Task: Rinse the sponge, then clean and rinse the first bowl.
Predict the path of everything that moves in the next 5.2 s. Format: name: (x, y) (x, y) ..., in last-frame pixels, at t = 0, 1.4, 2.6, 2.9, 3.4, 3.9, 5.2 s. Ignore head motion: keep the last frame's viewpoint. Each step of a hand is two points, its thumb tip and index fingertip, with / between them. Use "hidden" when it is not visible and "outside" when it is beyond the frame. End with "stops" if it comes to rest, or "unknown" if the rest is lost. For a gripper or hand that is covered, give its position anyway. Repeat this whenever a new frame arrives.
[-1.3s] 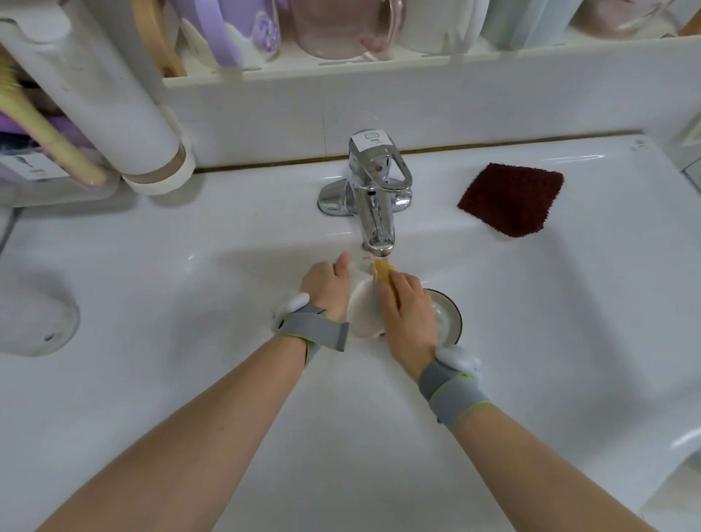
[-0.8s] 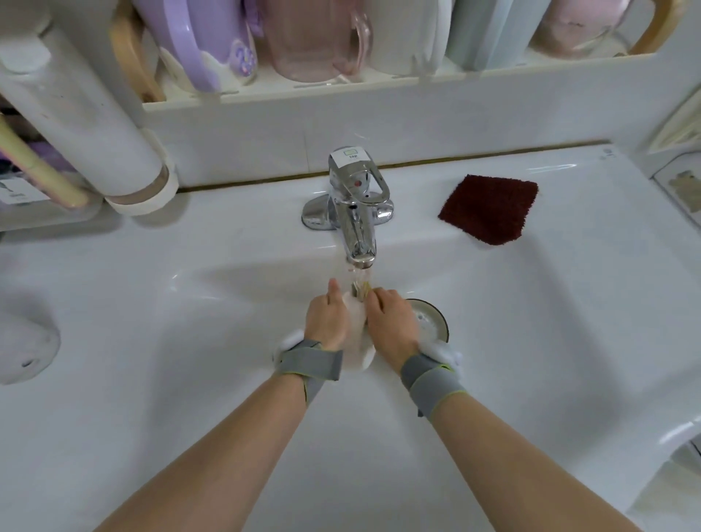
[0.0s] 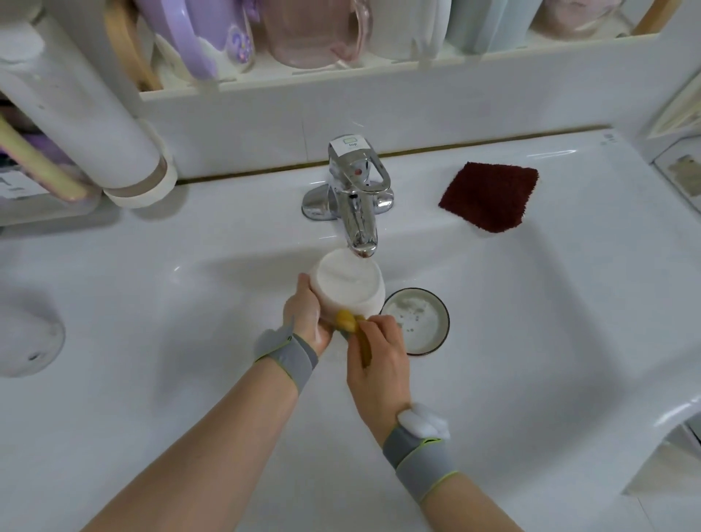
white bowl: (348, 284) (351, 325) (368, 290) (369, 296) (361, 305) (361, 291) (305, 358)
yellow and green sponge: (352, 328) (362, 276) (348, 309) (355, 306) (350, 317) (383, 299) (416, 337)
left hand: (307, 276)/(326, 280) (330, 278)/(342, 300) (340, 268)/(352, 269) (345, 277)/(360, 280) (338, 283)/(354, 282) (340, 275)/(341, 262) (310, 320)/(291, 337)
right hand: (353, 329)/(351, 331) (364, 271)/(356, 292) (345, 310)/(347, 324) (355, 295)/(353, 308) (346, 303)/(342, 323) (404, 330)/(381, 322) (417, 331)/(410, 344)

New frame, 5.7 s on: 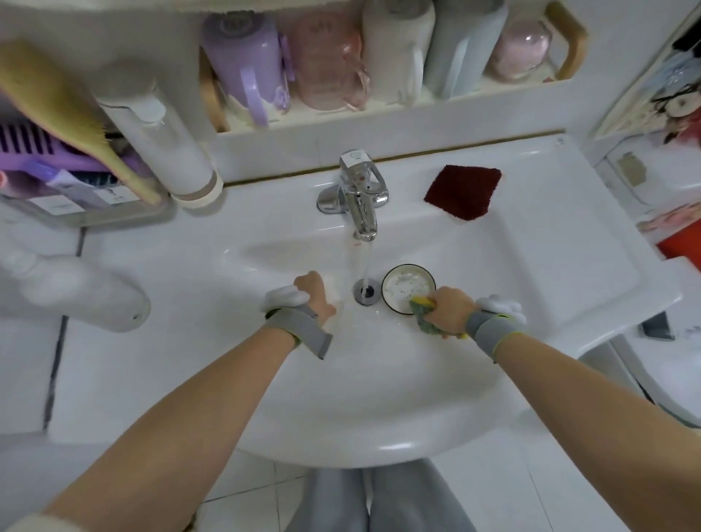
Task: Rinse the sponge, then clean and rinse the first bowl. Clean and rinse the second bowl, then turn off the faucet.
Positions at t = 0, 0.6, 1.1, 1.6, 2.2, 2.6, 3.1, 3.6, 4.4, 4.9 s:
white bowl: (322, 312) (509, 189) (548, 188) (543, 189) stops
floral patterned bowl: (407, 289) (407, 289) (407, 289) (407, 289) (407, 289) (403, 289) (350, 277) (361, 298) (376, 289) (352, 275)
yellow and green sponge: (425, 315) (459, 300) (484, 275) (482, 279) (447, 285) (440, 300) (408, 306) (398, 277) (390, 298) (368, 270)
left hand: (342, 291)/(316, 289) (516, 166)/(506, 175) (553, 160)/(533, 183) (553, 162)/(498, 172) (404, 310)/(410, 299) (367, 317)/(369, 326) (358, 293)/(367, 292) (354, 271)/(364, 279) (368, 274)/(368, 287) (343, 260)/(357, 259)
right hand: (427, 310)/(425, 317) (460, 300)/(461, 304) (485, 276)/(490, 280) (484, 280)/(487, 285) (448, 291)/(448, 292) (439, 304)/(439, 306) (405, 307)/(409, 311) (398, 283)/(391, 272) (373, 264)/(368, 279) (371, 283)/(373, 256)

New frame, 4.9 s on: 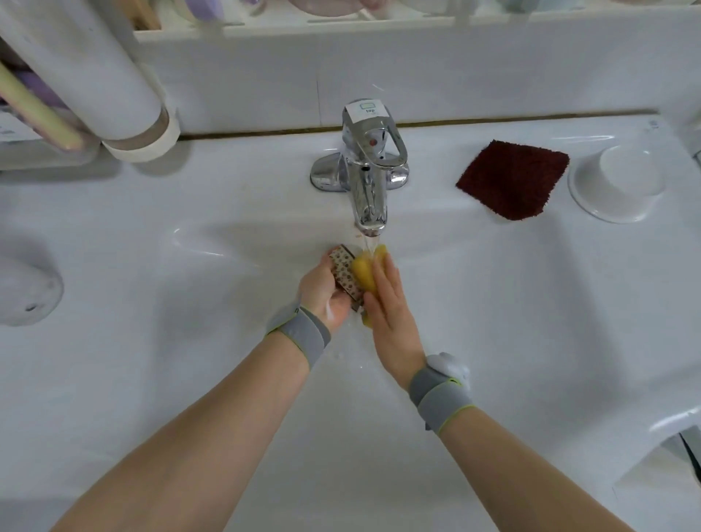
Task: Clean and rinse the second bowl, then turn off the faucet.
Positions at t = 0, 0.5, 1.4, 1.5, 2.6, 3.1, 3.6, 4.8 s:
floral patterned bowl: (346, 275) (352, 290) (370, 295) (363, 280) (377, 282) (369, 272) (364, 300) (355, 291)
yellow and green sponge: (367, 273) (356, 254) (388, 257) (373, 245) (397, 306) (351, 305) (367, 323) (373, 301)
left hand: (335, 255)/(354, 257) (333, 264)/(356, 268) (334, 266)/(351, 271) (332, 249)/(353, 257) (371, 242)/(382, 271) (351, 258)/(357, 272) (349, 273)/(353, 287) (342, 276)/(346, 288)
right hand: (369, 292)/(375, 256) (369, 262)/(361, 243) (393, 269)/(379, 261) (380, 256)/(371, 232) (394, 245)/(371, 257) (346, 307)/(344, 306) (376, 316)/(374, 329) (355, 315)/(354, 307)

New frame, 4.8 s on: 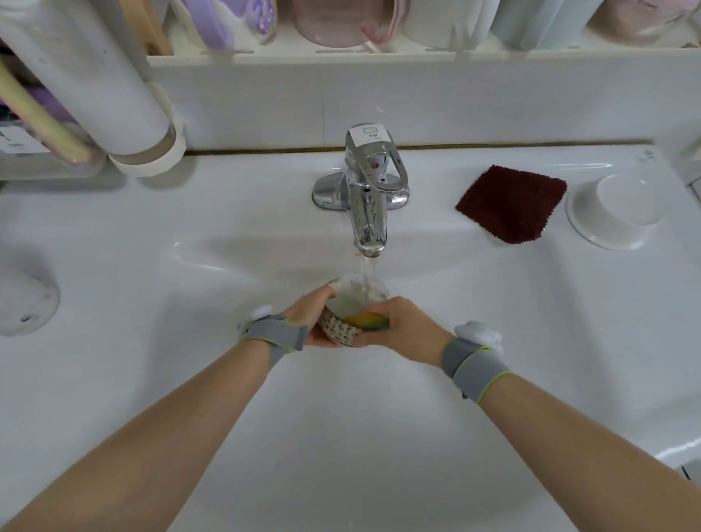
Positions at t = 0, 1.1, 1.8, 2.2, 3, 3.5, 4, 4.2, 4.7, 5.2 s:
floral patterned bowl: (353, 309) (358, 316) (354, 303) (283, 305) (283, 293) (283, 277) (304, 310) (300, 339) (565, 317) outside
yellow and green sponge: (370, 320) (362, 276) (387, 340) (356, 296) (377, 250) (397, 208) (427, 296) (453, 352) (667, 336) outside
left hand: (340, 294)/(343, 306) (338, 285)/(357, 301) (338, 266)/(355, 283) (283, 266)/(283, 279) (311, 262)/(286, 266) (303, 233)/(271, 244) (302, 268)/(311, 276) (320, 291)/(317, 302) (606, 278)/(582, 282) outside
right hand: (351, 334)/(351, 326) (373, 285)/(366, 268) (388, 307)/(371, 315) (358, 273)/(346, 277) (411, 224)/(409, 250) (383, 206)/(383, 190) (397, 277)/(416, 280) (420, 327)/(442, 335) (623, 344)/(636, 271) outside

